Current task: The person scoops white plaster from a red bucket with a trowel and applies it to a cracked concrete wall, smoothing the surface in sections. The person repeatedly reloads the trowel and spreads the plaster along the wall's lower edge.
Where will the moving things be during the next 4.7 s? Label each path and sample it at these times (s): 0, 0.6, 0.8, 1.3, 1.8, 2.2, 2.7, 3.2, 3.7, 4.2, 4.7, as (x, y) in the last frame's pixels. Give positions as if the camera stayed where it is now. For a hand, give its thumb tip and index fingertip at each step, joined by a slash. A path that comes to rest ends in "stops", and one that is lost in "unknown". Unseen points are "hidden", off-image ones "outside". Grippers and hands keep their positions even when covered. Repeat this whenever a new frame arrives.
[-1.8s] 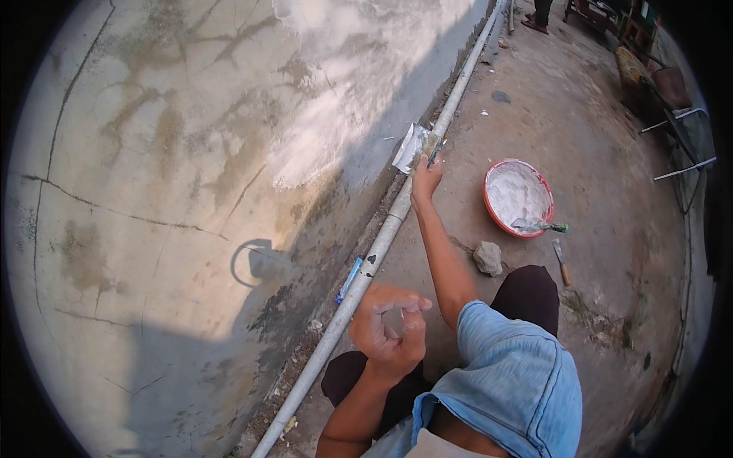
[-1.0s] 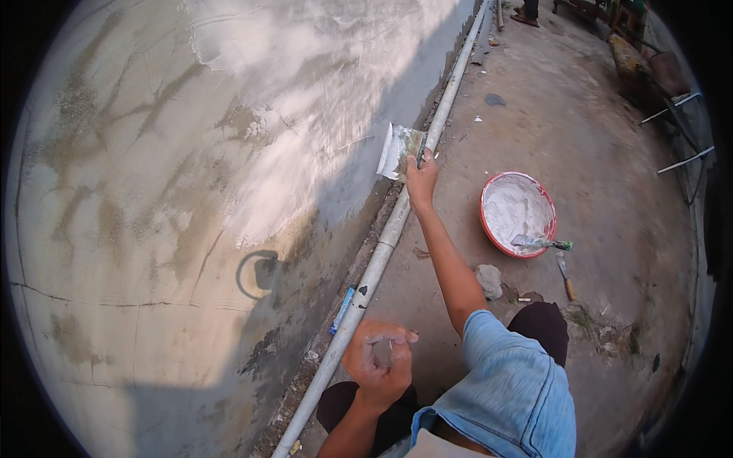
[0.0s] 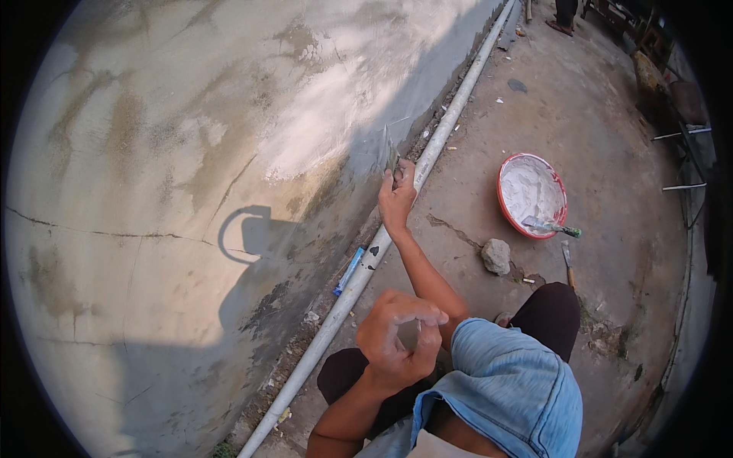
wide rectangular metal scraper with green grip: (392, 156) (374, 206) (365, 210) (293, 216) (295, 246) (411, 175) (375, 162) (429, 149) (414, 129) (311, 247) (336, 219)
left hand: (426, 314)/(427, 311) (448, 320)/(450, 315) (452, 322)/(453, 318) (422, 356)/(421, 354) (411, 357)/(413, 352) (435, 352)/(437, 350) (431, 355)/(431, 353) (431, 346)/(434, 342) (433, 328)/(438, 325) (443, 337)/(445, 331) (451, 342)/(457, 333)
right hand: (386, 173)/(395, 160) (380, 223)/(383, 209) (373, 220)/(368, 209) (289, 246)/(288, 236) (297, 266)/(297, 261) (412, 190)/(421, 180) (375, 176)/(381, 151) (433, 163)/(440, 153) (415, 138)/(423, 129) (334, 258)/(327, 239) (323, 249)/(336, 221)

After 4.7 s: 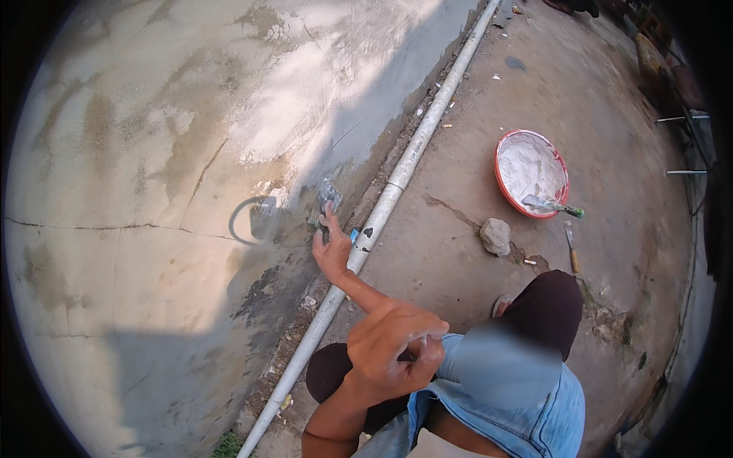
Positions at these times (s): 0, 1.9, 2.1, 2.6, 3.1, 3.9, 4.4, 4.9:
wide rectangular metal scraper with green grip: (329, 202) (416, 186) (434, 192) (492, 187) (512, 189) (516, 195) stops
narrow putty knife with wooden handle: (572, 247) (572, 247) (572, 247) (565, 245) (562, 237) (548, 235) (548, 225) (551, 224)
left hand: (436, 328)/(442, 319) (404, 202)/(403, 201) (423, 203)/(424, 213) (488, 194)/(485, 199) (506, 193)/(504, 190) (512, 203)/(510, 197) stops
right hand: (317, 233)/(328, 204) (479, 273)/(483, 246) (502, 275)/(506, 253) (565, 259)/(571, 252) (569, 243)/(569, 237) (549, 239)/(547, 234) (550, 230)/(548, 224) (552, 232)/(551, 225)

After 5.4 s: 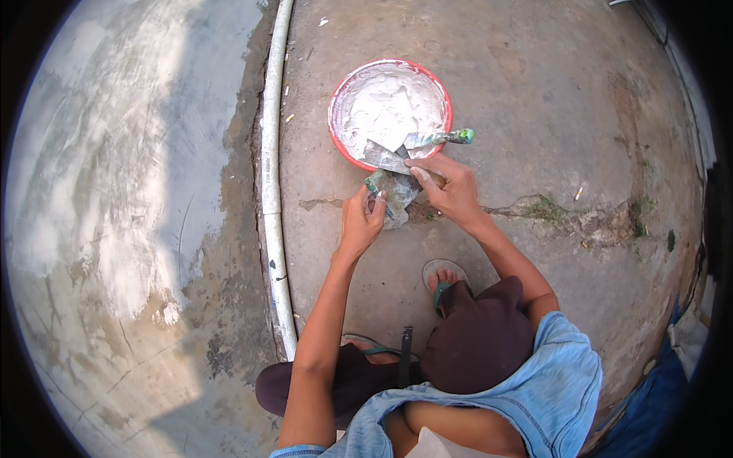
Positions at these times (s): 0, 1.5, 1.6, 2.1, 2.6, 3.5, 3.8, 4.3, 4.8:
wide rectangular metal scraper with green grip: (393, 183) (371, 180) (359, 176) (367, 178) (364, 176) (359, 172) (367, 179) (351, 173) (336, 170)
narrow putty knife with wooden handle: (407, 167) (412, 166) (421, 171) (407, 164) (407, 175) (410, 176) (411, 147) (421, 152) (419, 186)
left hand: (380, 192)/(378, 182) (364, 190)/(362, 181) (354, 188)/(353, 180) (358, 191)/(357, 185) (358, 190)/(356, 183) (357, 189)/(356, 181) (359, 191)/(359, 184) (342, 192)/(343, 177) (328, 201)/(333, 163)
right hand: (418, 172)/(414, 161) (421, 178)/(419, 165) (426, 180)/(424, 169) (418, 173)/(417, 160) (414, 182)/(413, 171) (417, 181)/(416, 169) (419, 162)/(419, 151) (432, 165)/(428, 158) (430, 193)/(426, 184)

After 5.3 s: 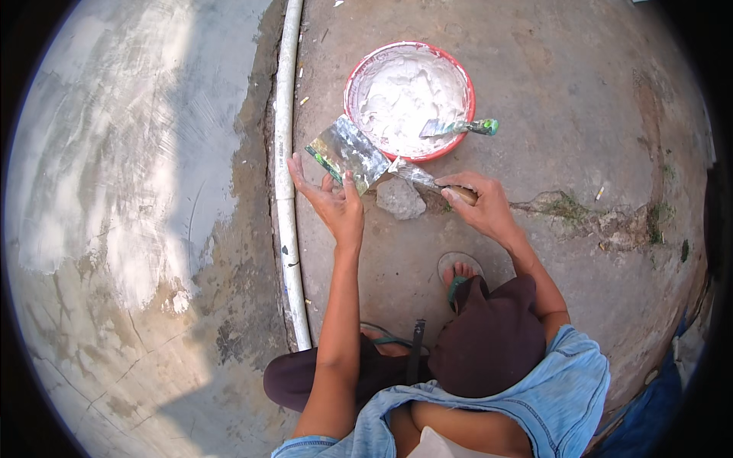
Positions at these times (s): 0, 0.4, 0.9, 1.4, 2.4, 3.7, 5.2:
wide rectangular metal scraper with green grip: (347, 155) (348, 153) (358, 155) (385, 163) (355, 154) (322, 177) (319, 188)
narrow putty knife with wooden handle: (435, 184) (438, 179) (435, 175) (425, 140) (424, 186) (472, 199) (448, 156)
left hand: (344, 172)/(294, 155) (348, 168)/(323, 157) (360, 174)/(335, 158) (382, 182)/(361, 159) (358, 170)/(334, 158) (326, 189)/(298, 186) (323, 202)/(298, 197)
right hand: (448, 193)/(443, 181) (448, 191)/(445, 179) (445, 187)/(441, 174) (436, 155)/(432, 141) (434, 196)/(429, 185) (476, 198)/(474, 197) (458, 161)/(454, 146)

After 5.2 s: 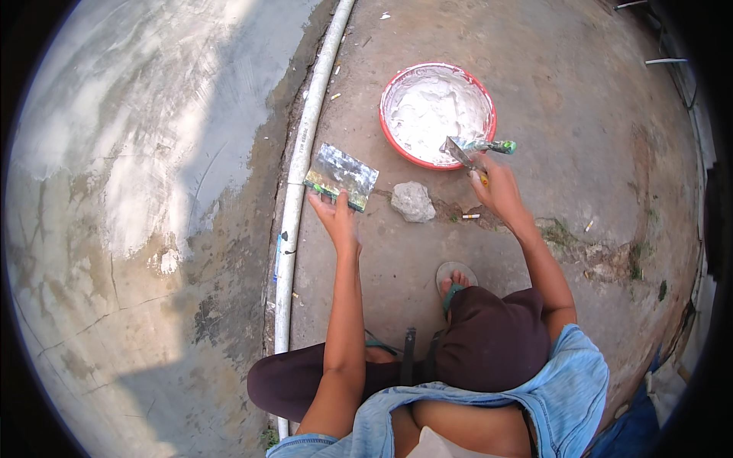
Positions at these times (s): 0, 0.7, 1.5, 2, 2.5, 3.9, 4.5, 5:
wide rectangular metal scraper with green grip: (341, 176) (351, 180) (438, 185) (424, 161) (508, 71) (367, 161) (396, 140) (388, 149)
narrow putty knife with wooden handle: (471, 165) (525, 188) stops
putty knife with green handle: (481, 145) (481, 145) (481, 145) (481, 145) (481, 145) (463, 122) (447, 138) (453, 134)
left hand: (343, 190)/(318, 181) (350, 192)/(330, 183) (438, 203)/(431, 201) (430, 202)/(433, 188) (434, 172)/(429, 168) (368, 187)/(378, 176) (396, 174)/(406, 161) (385, 179)/(399, 169)
right hand: (474, 174)/(472, 161) (528, 200)/(529, 188) (436, 224)/(439, 197) (444, 176)/(447, 161) (522, 75)/(522, 70) (476, 121)/(480, 120) (461, 136)/(463, 132) (469, 133)/(472, 126)

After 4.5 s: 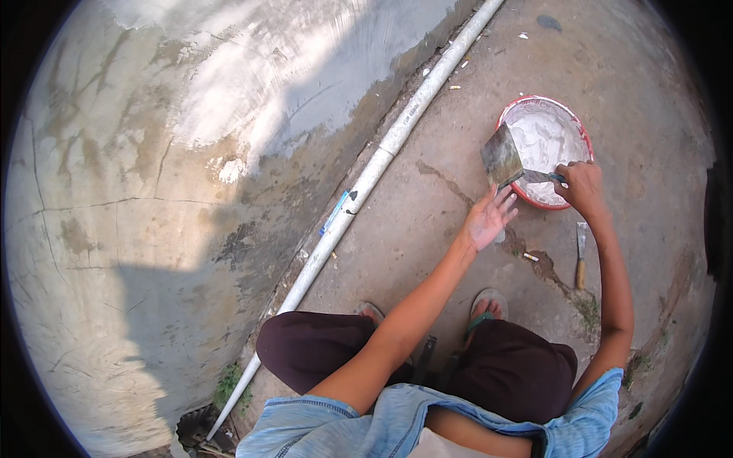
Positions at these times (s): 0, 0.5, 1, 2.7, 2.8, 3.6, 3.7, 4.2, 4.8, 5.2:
wide rectangular metal scraper with green grip: (503, 156) (493, 160) (487, 186) (500, 185) (501, 186) (490, 169) (502, 165) (506, 125) (417, 102) (402, 88)
putty knife with green handle: (550, 177) (555, 177) (561, 189) (556, 214) (557, 216) (565, 215) (574, 200) (571, 206) stops
left hand: (490, 186)/(502, 178) (480, 186)/(493, 183) (465, 175)/(470, 173) (486, 162)/(497, 163) (488, 162)/(498, 163) (475, 146)/(485, 146) (476, 147)/(481, 145) (485, 133)/(479, 131) (333, 342)/(322, 325) (302, 352)/(294, 340)
right hand: (560, 181)/(563, 179) (568, 183)/(572, 177) (573, 208)/(574, 196) (572, 241)/(575, 225) (573, 242)/(576, 226) (577, 240)/(580, 226) (578, 230)/(583, 214) (495, 150)/(493, 134) (417, 112)/(420, 109) (396, 103)/(407, 97)

